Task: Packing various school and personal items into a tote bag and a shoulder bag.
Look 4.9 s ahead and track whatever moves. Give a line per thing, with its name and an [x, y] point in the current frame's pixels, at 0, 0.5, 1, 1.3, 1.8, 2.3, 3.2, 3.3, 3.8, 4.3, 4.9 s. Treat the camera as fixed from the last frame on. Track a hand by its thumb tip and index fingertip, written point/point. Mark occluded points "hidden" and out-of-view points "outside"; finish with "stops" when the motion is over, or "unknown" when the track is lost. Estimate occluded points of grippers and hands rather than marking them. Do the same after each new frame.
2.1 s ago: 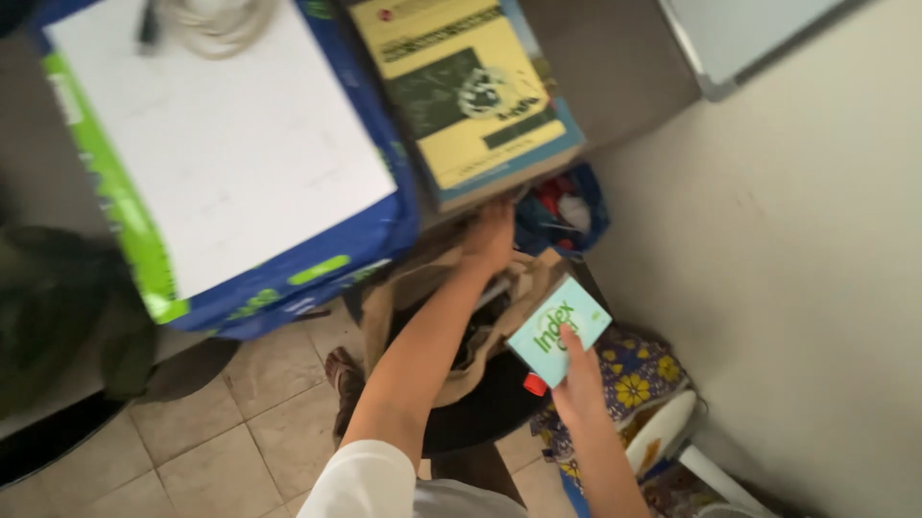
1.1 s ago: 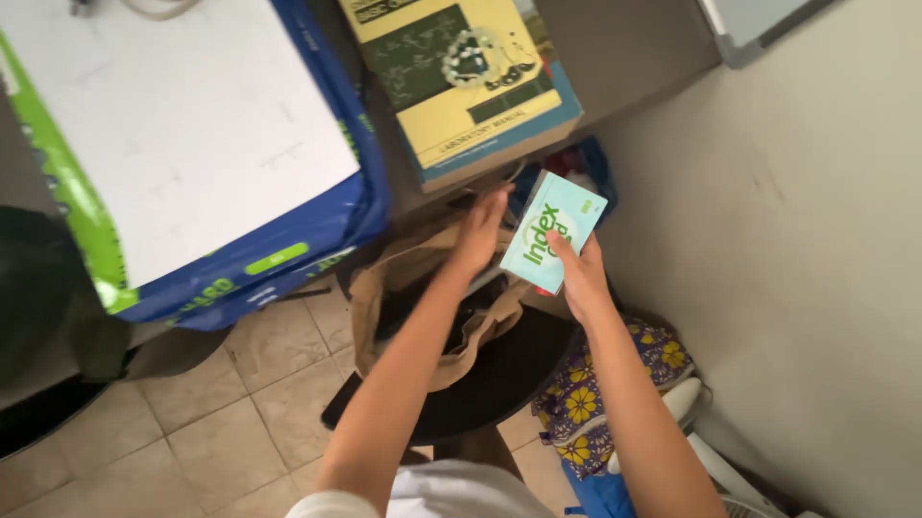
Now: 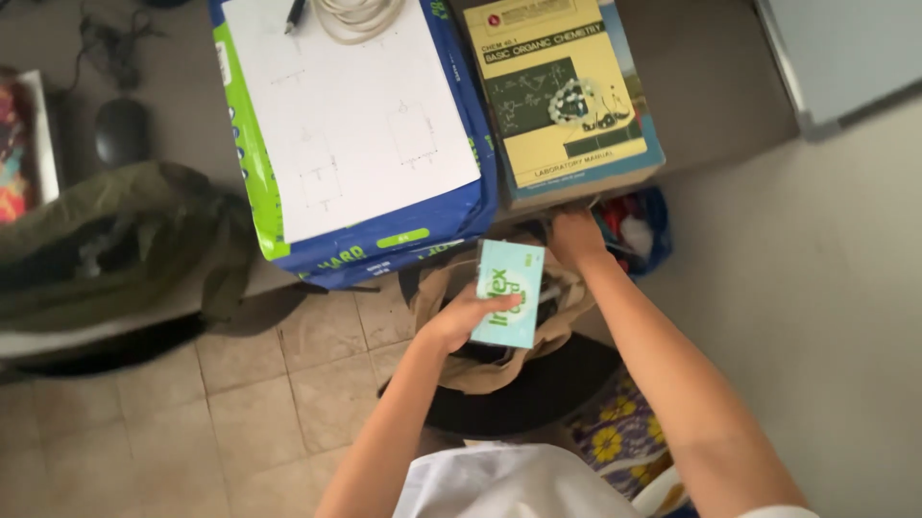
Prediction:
mint green index card pack: [507, 294] [565, 268] [585, 199] [588, 228] [635, 217] [617, 218] [568, 210] [568, 211] [563, 202] stops
glue stick with red cap: hidden hidden hidden hidden [595, 224] [607, 217] [626, 204] [618, 204] [605, 213] [559, 224] [559, 224]
gray desk drawer: [576, 206] [591, 175] [598, 154] [631, 168] [626, 231] [613, 226] [613, 226] [613, 226] [613, 226] [619, 207] [624, 201]
left hand: [518, 299]/[518, 286] [579, 271]/[562, 263] [599, 198]/[575, 190] [597, 236]/[575, 215] [625, 241]/[644, 186] [633, 214]/[622, 213] [559, 228]/[564, 198] [556, 229]/[558, 199] [543, 217]/[538, 201] [593, 266]/[547, 191] [569, 236]/[542, 173]
right hand: [556, 229]/[555, 214] [585, 201]/[576, 197] [585, 176]/[580, 170] [611, 216]/[600, 209] [627, 271]/[616, 257] [636, 223]/[621, 211] [633, 208]/[630, 176] [631, 203]/[628, 174] [638, 206]/[617, 189] [612, 253]/[622, 164] [690, 215]/[694, 119]

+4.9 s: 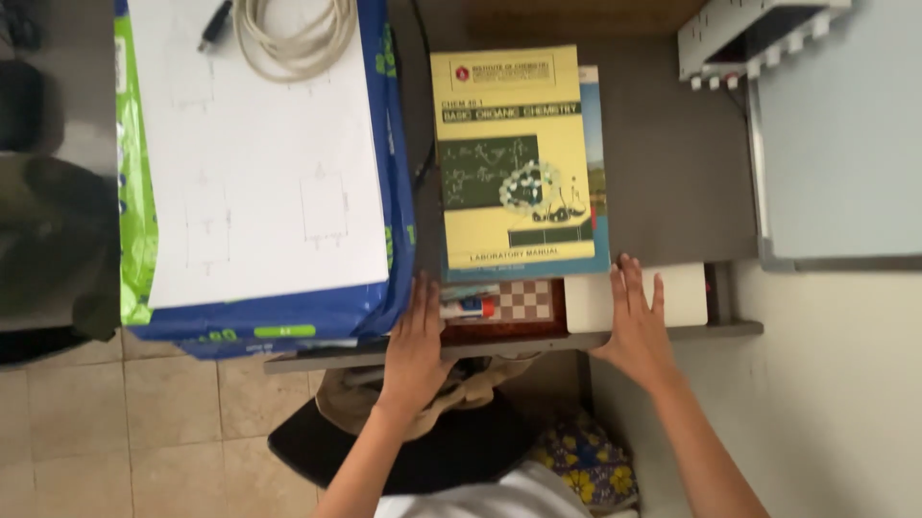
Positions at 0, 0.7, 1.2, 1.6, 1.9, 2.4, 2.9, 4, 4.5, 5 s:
olive green shoulder bag: [55, 245] [55, 245] [55, 245] [55, 245] [58, 218] [82, 219] [112, 243] outside outside hidden
crumpled white paper scrap: hidden hidden hidden hidden outside [28, 238] [114, 222] outside outside outside
left hand: [447, 351]/[431, 281] [444, 296]/[439, 264] [355, 381]/[369, 341] outside outside outside outside outside outside outside
right hand: [585, 353]/[614, 260] [580, 266]/[618, 242] [381, 360]/[387, 335] [45, 362]/[28, 355] outside outside/[15, 195] [94, 217]/[128, 219] outside outside outside

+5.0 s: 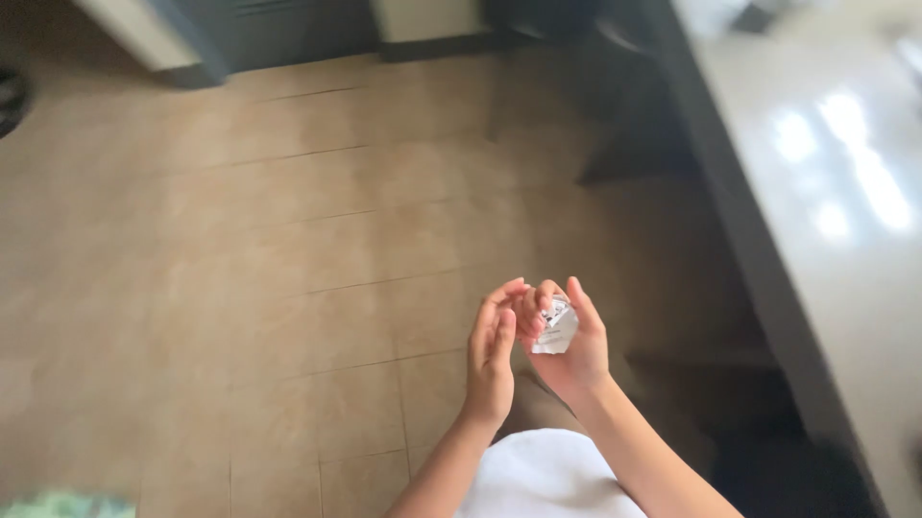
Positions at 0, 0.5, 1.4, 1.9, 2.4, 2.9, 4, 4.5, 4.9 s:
crumpled white paper scrap: [553, 325] [335, 244] [101, 274] [80, 263] [99, 262] [123, 271] hidden hidden hidden
left hand: [507, 312]/[522, 285] [239, 245]/[277, 206] [61, 303]/[94, 282] [13, 291]/[35, 277] [33, 312]/[56, 301] [13, 304]/[38, 296] [194, 324]/[215, 327] [186, 389]/[196, 399] [208, 465]/[223, 474]
right hand: [571, 277]/[551, 309] [313, 190]/[301, 242] [51, 267]/[66, 287] [37, 259]/[38, 276] [72, 237]/[57, 259] [122, 238]/[117, 257] [195, 377]/[200, 364] [84, 494]/[99, 488] outside

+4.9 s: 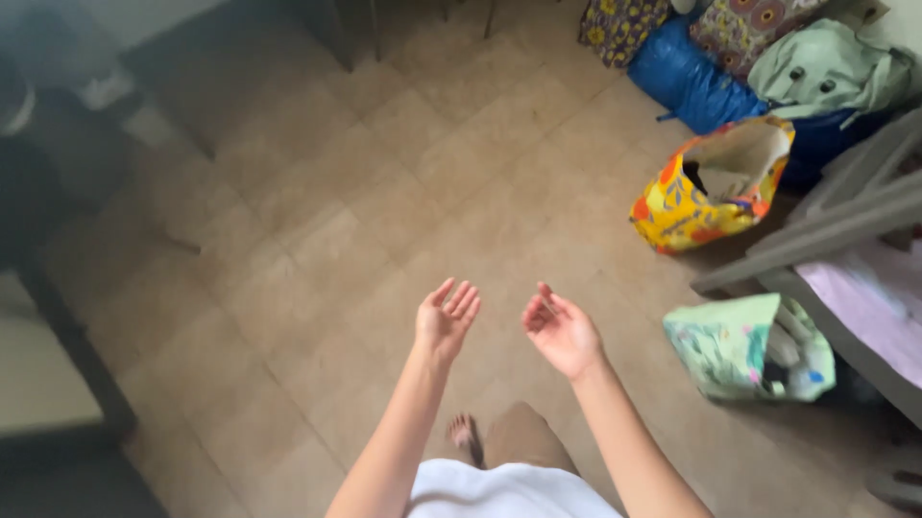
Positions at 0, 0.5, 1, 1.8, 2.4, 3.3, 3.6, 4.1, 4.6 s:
left hand: [444, 294]/[453, 284] [415, 144]/[423, 138] outside outside outside outside outside outside outside
right hand: [555, 300]/[542, 290] [556, 117]/[547, 108] outside outside outside outside outside outside outside

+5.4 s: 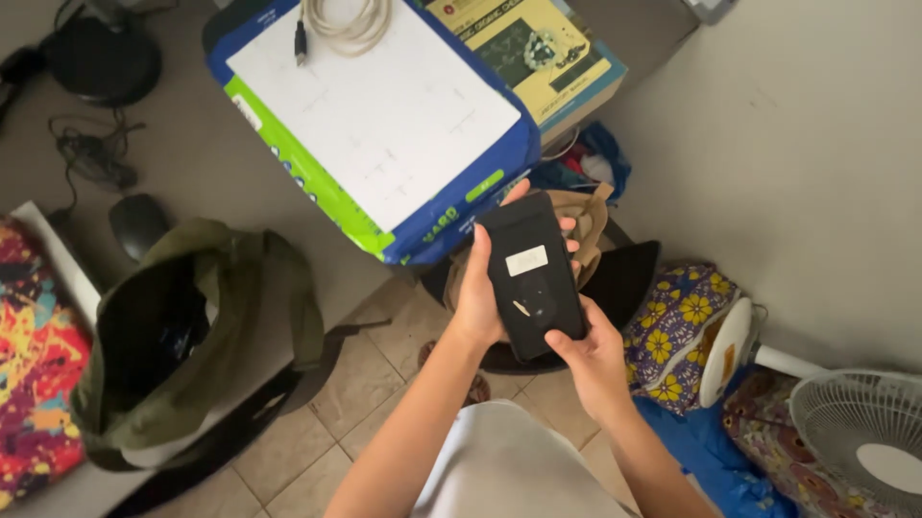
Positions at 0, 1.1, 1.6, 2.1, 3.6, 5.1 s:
gray desk drawer: hidden hidden hidden hidden [580, 137] [613, 167]
black calculator with cover: [533, 276] [559, 217] [584, 181] [578, 216] [570, 201] [609, 146]
left hand: [472, 222]/[525, 181] [601, 236]/[563, 162] [605, 204]/[568, 138] [636, 219]/[598, 146] [581, 200]/[547, 185] [607, 145]/[571, 136]
right hand: [549, 334]/[556, 295] [607, 186]/[594, 173] [631, 119]/[611, 107] [606, 187]/[592, 171] [584, 167]/[570, 150] [636, 219]/[637, 213]

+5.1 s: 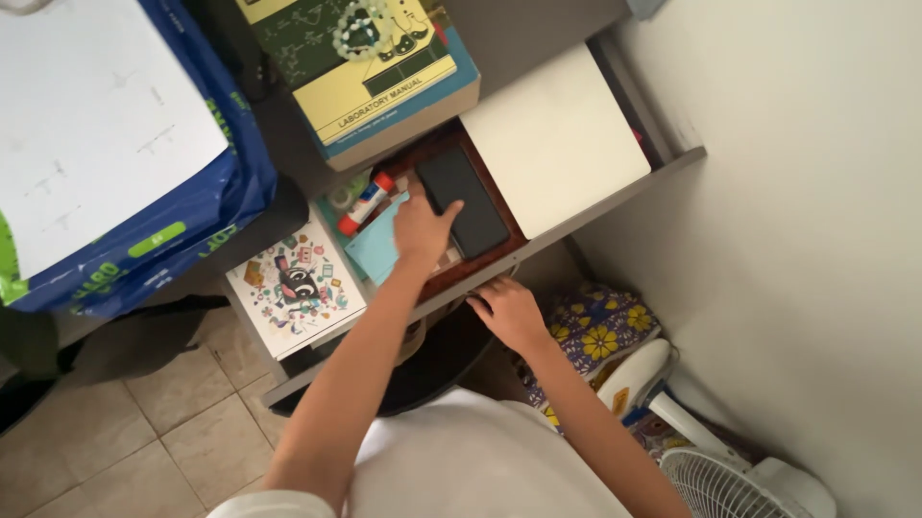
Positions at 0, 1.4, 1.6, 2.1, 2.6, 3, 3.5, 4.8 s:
olive green shoulder bag: [29, 353] [29, 353] [29, 353] [121, 275] [154, 267] [141, 288] [110, 296] outside
folded white paper: hidden hidden hidden outside outside [4, 335] outside outside
left hand: [458, 201]/[416, 180] [351, 273]/[353, 242] [290, 300]/[298, 274] outside outside outside outside outside
right hand: [471, 302]/[477, 293] [390, 234]/[386, 209] [327, 310]/[325, 302] outside outside outside outside outside

